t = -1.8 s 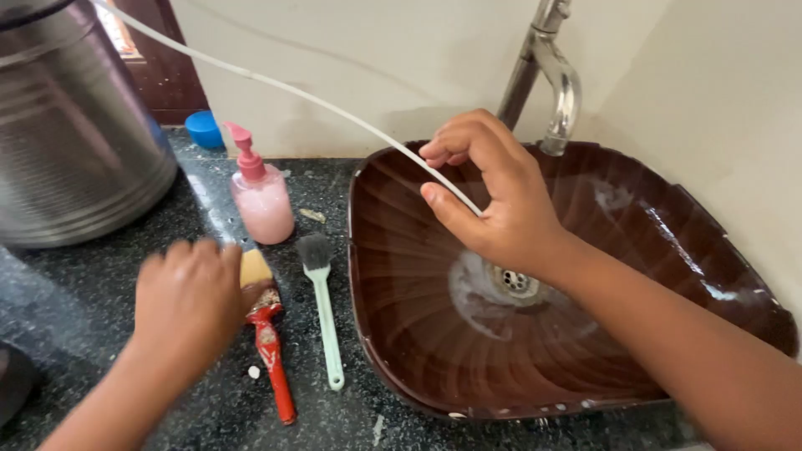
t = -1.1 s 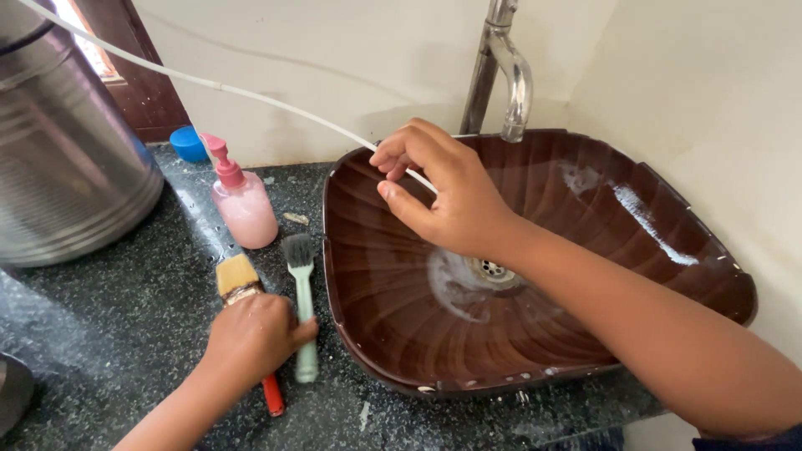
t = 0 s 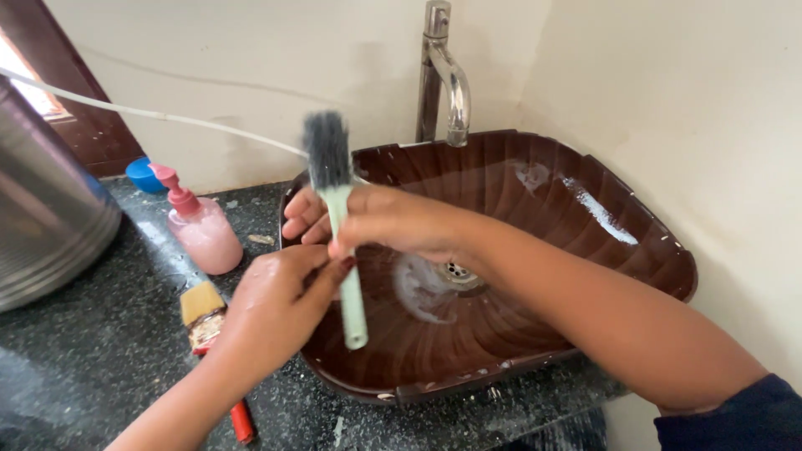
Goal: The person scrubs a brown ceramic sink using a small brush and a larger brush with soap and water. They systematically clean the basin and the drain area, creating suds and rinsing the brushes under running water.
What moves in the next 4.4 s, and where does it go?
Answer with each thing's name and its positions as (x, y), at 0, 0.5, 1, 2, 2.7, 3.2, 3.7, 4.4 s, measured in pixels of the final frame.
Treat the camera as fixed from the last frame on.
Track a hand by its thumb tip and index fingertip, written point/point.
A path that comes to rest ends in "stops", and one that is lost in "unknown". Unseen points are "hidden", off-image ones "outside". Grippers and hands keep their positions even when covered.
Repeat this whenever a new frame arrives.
mint green scrub brush with grey bristles: (338, 223) (431, 235) (464, 246) (458, 227) (542, 273) (530, 278) (538, 282) (536, 227)
left hand: (344, 266)/(335, 279) (331, 320)/(335, 328) (330, 328)/(336, 330) (339, 355)/(335, 335) (341, 346)/(331, 329) (345, 338)/(328, 330) (336, 351)/(328, 346) (336, 335)/(324, 335)
right hand: (336, 243)/(296, 219) (423, 246)/(417, 227) (428, 260)/(441, 253) (411, 234)/(431, 238) (505, 278)/(506, 281) (491, 298)/(506, 292) (512, 308)/(530, 291) (501, 232)/(514, 233)

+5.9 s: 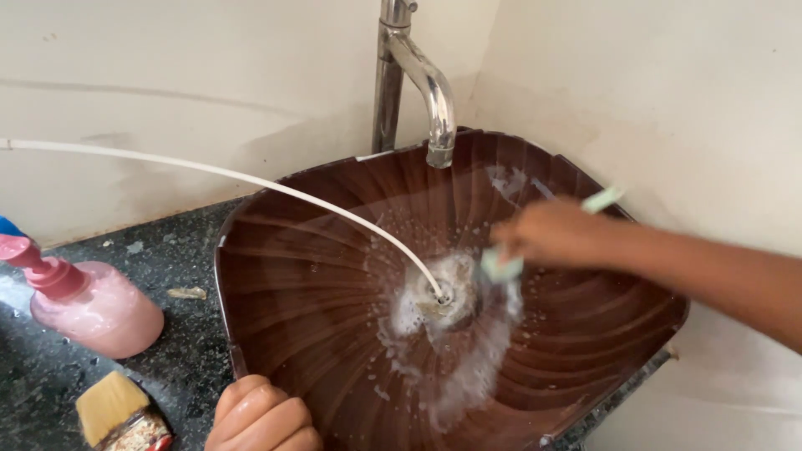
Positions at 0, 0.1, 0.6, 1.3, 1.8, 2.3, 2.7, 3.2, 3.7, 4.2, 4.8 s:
mint green scrub brush with grey bristles: (539, 238) (540, 205) (500, 247) (427, 244) (526, 196) (476, 195) (485, 179) (492, 204) (493, 190) (532, 287) (364, 300)
left hand: outside/(298, 445) outside/(297, 447) (323, 450)/(299, 443) (318, 433)/(305, 437) (319, 436)/(309, 438) (317, 444)/(306, 442) outside/(300, 446) (315, 431)/(301, 434) (326, 428)/(309, 432) (325, 437)/(307, 438) (324, 445)/(318, 428)
right hand: (504, 256)/(512, 259) (495, 217)/(504, 211) (464, 252)/(478, 246) (389, 265)/(407, 261) (485, 210)/(494, 203) (434, 206)/(454, 204) (442, 196)/(455, 187) (458, 222)/(471, 221) (463, 203)/(476, 199) (489, 290)/(505, 294) (329, 311)/(345, 294)

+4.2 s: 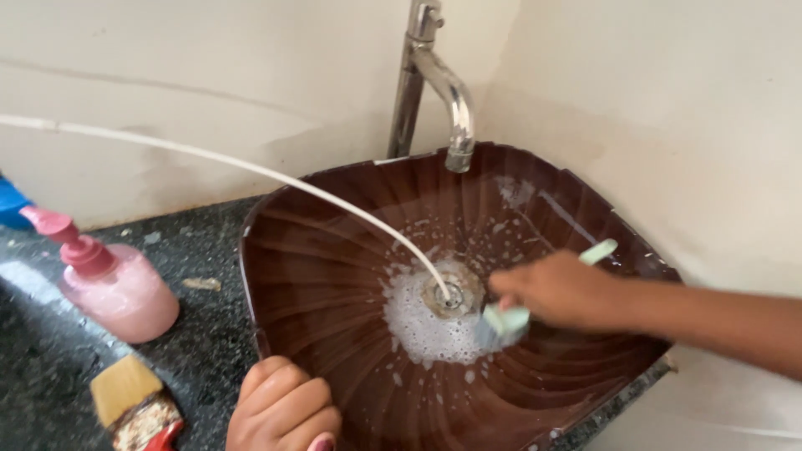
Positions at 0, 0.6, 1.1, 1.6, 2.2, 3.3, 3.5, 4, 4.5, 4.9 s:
mint green scrub brush with grey bristles: (541, 293) (377, 298) (357, 345) (374, 372) (432, 394) (448, 377) (379, 242) (414, 270) (514, 310) (425, 322)
left hand: (343, 423)/(324, 425) (343, 431)/(336, 416) (341, 430)/(335, 418) (334, 436)/(328, 421) (332, 441)/(327, 423) (319, 448)/(322, 405) (324, 443)/(330, 402) (326, 447)/(332, 406) (328, 448)/(331, 403) (331, 450)/(331, 412)
right hand: (499, 294)/(515, 300) (343, 307)/(358, 292) (353, 337)/(366, 324) (367, 360)/(384, 351) (388, 398)/(414, 390) (405, 386)/(424, 375) (344, 241)/(347, 234) (379, 276)/(381, 266) (483, 334)/(482, 321) (398, 342)/(398, 339)

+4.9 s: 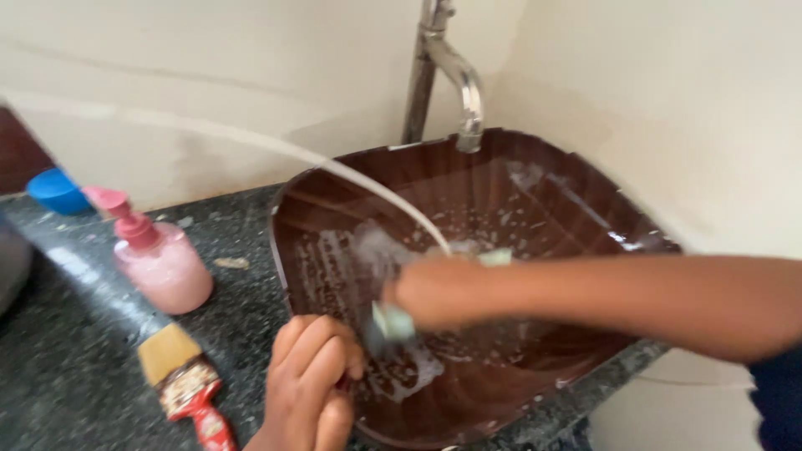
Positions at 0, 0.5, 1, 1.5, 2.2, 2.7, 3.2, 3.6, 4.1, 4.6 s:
mint green scrub brush with grey bristles: (432, 296) (554, 259) (468, 314) (562, 204) (471, 216) (564, 203) (455, 248) (509, 328) (457, 268) (581, 276)
left hand: (350, 401)/(349, 369) (348, 393)/(339, 380) (351, 389)/(342, 378) (362, 389)/(343, 379) (371, 386)/(344, 383) (367, 373)/(343, 376) (360, 397)/(347, 378) (361, 396)/(350, 377) (360, 397)/(349, 381) (361, 389)/(349, 376)
right hand: (407, 315)/(407, 313) (521, 272)/(519, 273) (438, 309)/(440, 299) (525, 217)/(532, 211) (445, 217)/(452, 214) (538, 224)/(534, 223) (417, 255)/(423, 249) (502, 322)/(499, 328) (439, 270)/(429, 261) (543, 308)/(552, 311)

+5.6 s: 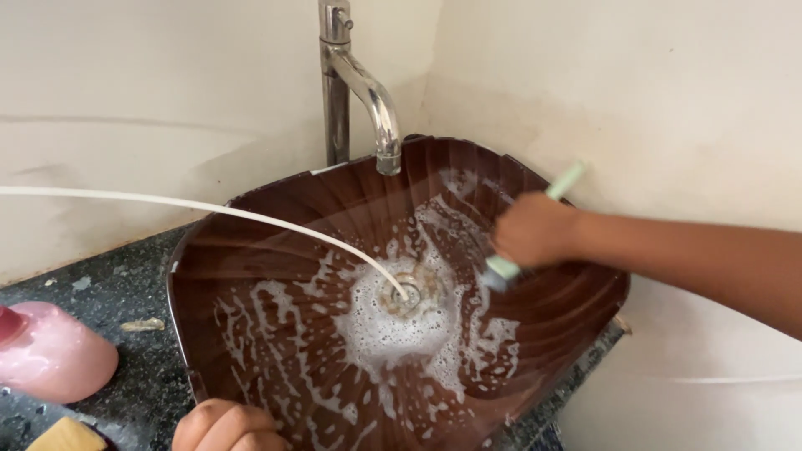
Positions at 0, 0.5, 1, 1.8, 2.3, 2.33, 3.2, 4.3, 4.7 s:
mint green scrub brush with grey bristles: (531, 229) (495, 157) (605, 223) (345, 302) (465, 221) (468, 211) (400, 223) (437, 220) (428, 224)
left hand: (251, 417)/(259, 436) (284, 442)/(261, 444) outside outside outside outside outside (274, 450)/outside outside
right hand: (509, 254)/(529, 251) (465, 182)/(476, 177) (563, 252)/(576, 255) (342, 332)/(329, 308) (467, 244)/(461, 233) (468, 236)/(462, 226) (374, 214)/(397, 231) (420, 220)/(445, 230) (406, 228)/(439, 239)

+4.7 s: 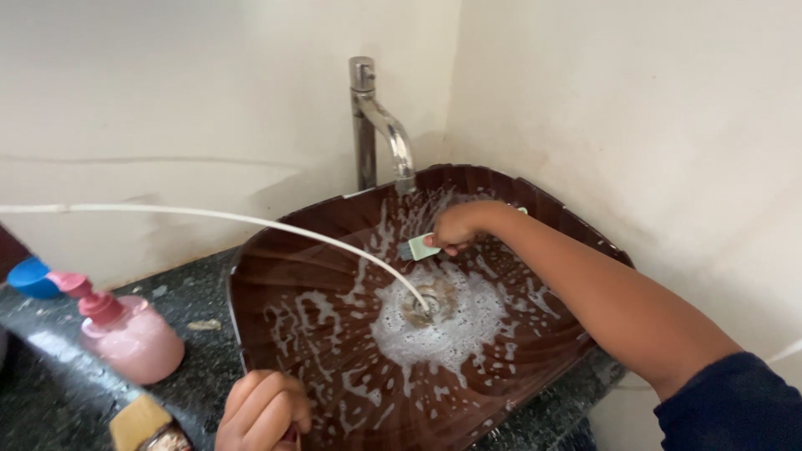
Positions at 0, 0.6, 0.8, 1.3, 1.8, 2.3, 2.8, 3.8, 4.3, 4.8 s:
mint green scrub brush with grey bristles: (447, 238) (449, 221) (464, 221) (435, 208) (469, 190) (476, 138) (393, 187) (160, 443) (196, 429) (196, 429)
paintbrush with red handle: (149, 431) (149, 431) (149, 431) (149, 431) (149, 431) (149, 431) (149, 431) (149, 431) outside outside
left hand: (304, 429)/(290, 425) (289, 436)/(284, 419) (287, 432)/(284, 418) (290, 437)/(284, 425) (288, 443)/(284, 422) (316, 423)/(328, 405) (443, 292)/(431, 284) outside outside outside
right hand: (428, 242)/(458, 252) (431, 217)/(449, 229) (434, 227)/(458, 225) (428, 217)/(445, 215) (453, 193)/(454, 190) (468, 119)/(477, 140) (395, 162)/(388, 196) (352, 290)/(348, 278) (357, 295)/(350, 280) (363, 265)/(359, 254)

